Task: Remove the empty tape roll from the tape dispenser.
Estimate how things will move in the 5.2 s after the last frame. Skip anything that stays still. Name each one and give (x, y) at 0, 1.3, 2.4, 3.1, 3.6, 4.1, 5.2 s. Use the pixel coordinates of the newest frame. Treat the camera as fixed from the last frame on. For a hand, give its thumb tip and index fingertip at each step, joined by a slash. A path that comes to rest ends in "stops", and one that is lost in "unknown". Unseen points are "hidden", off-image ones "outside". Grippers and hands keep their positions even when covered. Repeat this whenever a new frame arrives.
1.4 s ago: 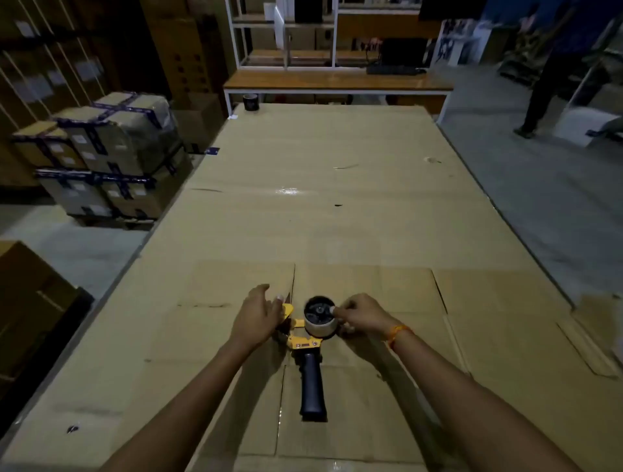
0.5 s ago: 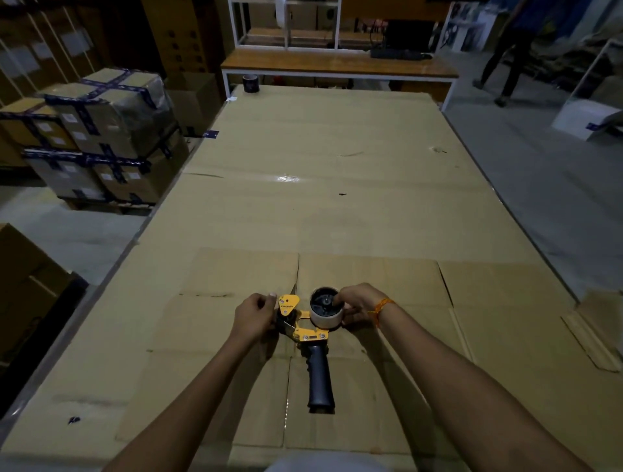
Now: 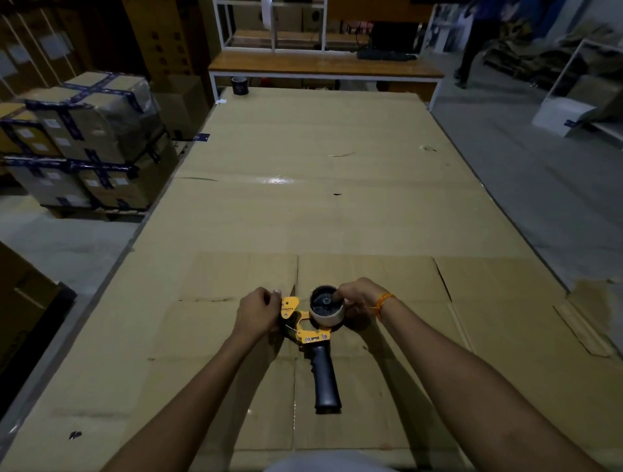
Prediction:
yellow and black tape dispenser: (313, 337) (318, 333) (316, 336) (319, 339) (314, 343) (314, 349) (316, 344)
empty cardboard tape roll: (327, 308) (318, 300) (307, 297) (309, 298) (318, 302) (319, 305) (399, 305)
left hand: (277, 289)/(274, 304) (312, 291)/(303, 293) (298, 292)/(289, 291) (304, 291)/(294, 293) (311, 318)/(305, 299) (320, 322)/(307, 302) (316, 326)/(308, 295)
right hand: (334, 299)/(342, 299) (326, 295)/(338, 300) (298, 312)/(313, 285) (303, 319)/(314, 283) (310, 321)/(324, 287) (313, 325)/(324, 290) (392, 320)/(401, 285)

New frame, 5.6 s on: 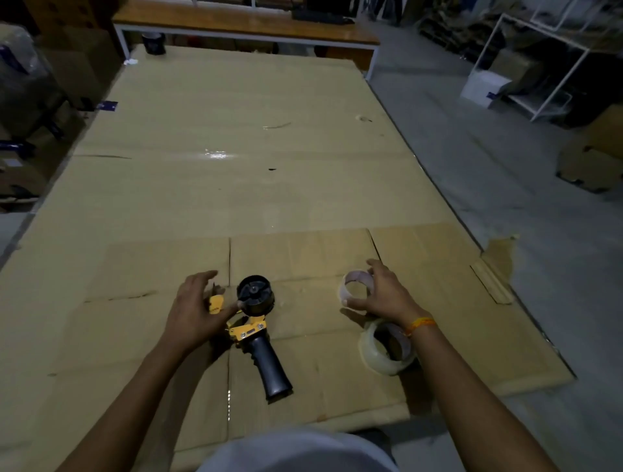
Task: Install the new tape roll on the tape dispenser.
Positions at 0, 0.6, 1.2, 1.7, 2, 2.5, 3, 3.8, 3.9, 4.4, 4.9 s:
full clear tape roll: (387, 346) (385, 338) (322, 285) (247, 274) (235, 273) (231, 282) (228, 277) (237, 288) (238, 289) (244, 290) (247, 289)
left hand: (238, 307)/(216, 275) (218, 324)/(197, 307) (210, 316)/(212, 312) (213, 314)/(211, 309) (213, 316)/(210, 309) (213, 316)/(209, 310) (196, 316)/(204, 311) (195, 317)/(195, 307) (192, 318)/(187, 306) (224, 326)/(224, 325) (241, 316)/(221, 317)
right hand: (344, 303)/(359, 267) (371, 371)/(375, 330) (309, 324)/(304, 268) (240, 307)/(239, 257) (239, 309)/(239, 258) (242, 317)/(239, 270) (230, 332)/(227, 307) (240, 317)/(260, 266) (247, 318)/(253, 273) (267, 313)/(243, 272) (268, 312)/(243, 271)

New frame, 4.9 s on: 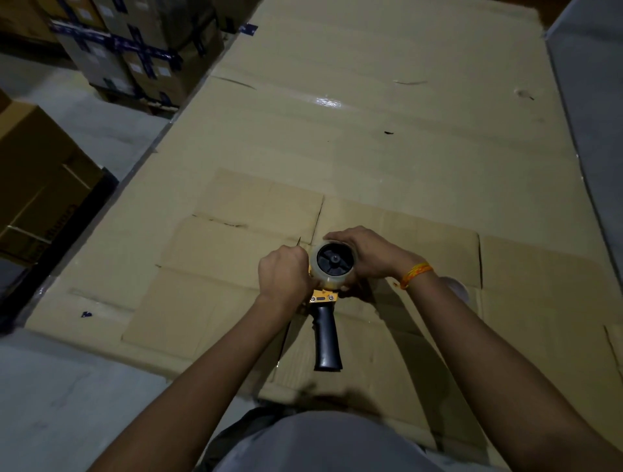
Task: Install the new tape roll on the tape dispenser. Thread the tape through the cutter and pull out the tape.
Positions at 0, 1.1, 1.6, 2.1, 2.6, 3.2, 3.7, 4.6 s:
full clear tape roll: (334, 262) (334, 262) (334, 262) (334, 262) (321, 269) (316, 270) (320, 269) (329, 265)
left hand: (314, 279)/(297, 273) (306, 271)/(295, 270) (310, 267)/(298, 266) (306, 268)/(305, 265) (288, 288)/(290, 286) (289, 283)/(301, 290) (298, 281)/(304, 296) (295, 283)/(296, 286)
right hand: (341, 286)/(329, 236) (341, 285)/(328, 236) (341, 284)/(327, 236) (343, 286)/(325, 237) (314, 280)/(306, 254) (306, 281)/(310, 270) (303, 279)/(309, 275) (330, 278)/(330, 266)

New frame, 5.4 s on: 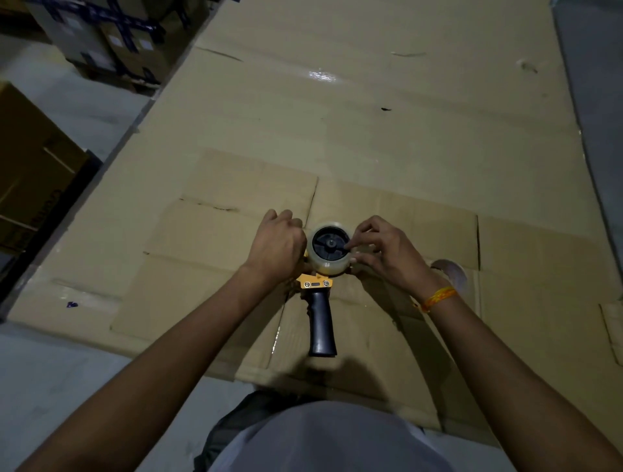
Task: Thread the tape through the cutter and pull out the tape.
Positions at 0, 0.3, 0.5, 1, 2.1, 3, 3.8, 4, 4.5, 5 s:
yellow and black tape dispenser: (315, 282) (315, 282) (314, 282) (315, 282) (315, 282) (326, 273) (331, 276) stops
full clear tape roll: (330, 247) (329, 247) (330, 247) (330, 247) (324, 249) (314, 239) (324, 240) stops
left hand: (317, 267)/(295, 248) (318, 268)/(295, 252) (306, 271)/(290, 256) (307, 267)/(296, 262) (292, 282)/(285, 278) (274, 291)/(272, 285) (271, 252)/(266, 245) (270, 248)/(267, 244) (276, 242)/(268, 236) (280, 231)/(280, 224)
right hand: (354, 257)/(348, 247) (353, 259)/(347, 250) (353, 258)/(347, 249) (344, 267)/(342, 253) (307, 310)/(343, 268) (339, 297)/(347, 287) (321, 295)/(349, 249) (321, 288)/(343, 250) (312, 283)/(343, 261) (314, 287)/(340, 252)

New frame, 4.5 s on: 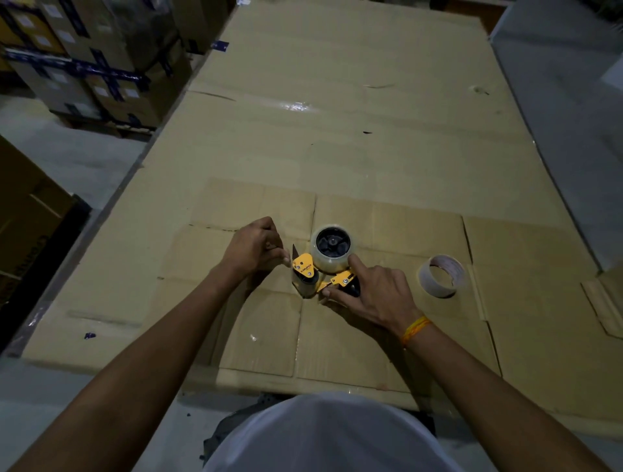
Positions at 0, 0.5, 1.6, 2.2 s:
yellow and black tape dispenser: (340, 279) (343, 279) (338, 279) (343, 267)
full clear tape roll: (333, 246) (332, 247) (334, 245) (364, 241)
left hand: (287, 255)/(278, 250) (290, 245)/(289, 238) (283, 234)/(283, 229) (288, 244)/(282, 260)
right hand: (328, 287)/(353, 265) (330, 291)/(348, 258) (325, 284)/(352, 255) (335, 274)/(374, 249)

